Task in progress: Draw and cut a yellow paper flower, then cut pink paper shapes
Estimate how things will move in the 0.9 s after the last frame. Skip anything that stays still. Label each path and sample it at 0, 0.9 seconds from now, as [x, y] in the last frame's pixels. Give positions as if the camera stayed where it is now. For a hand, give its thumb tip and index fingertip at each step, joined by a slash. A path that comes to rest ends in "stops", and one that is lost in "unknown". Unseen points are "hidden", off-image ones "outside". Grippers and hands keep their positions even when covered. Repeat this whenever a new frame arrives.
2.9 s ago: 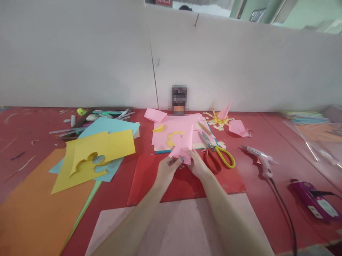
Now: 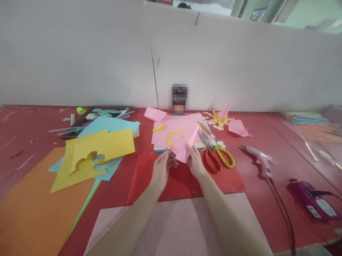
left hand: [169, 151]/[175, 154] [177, 154]/[182, 156]

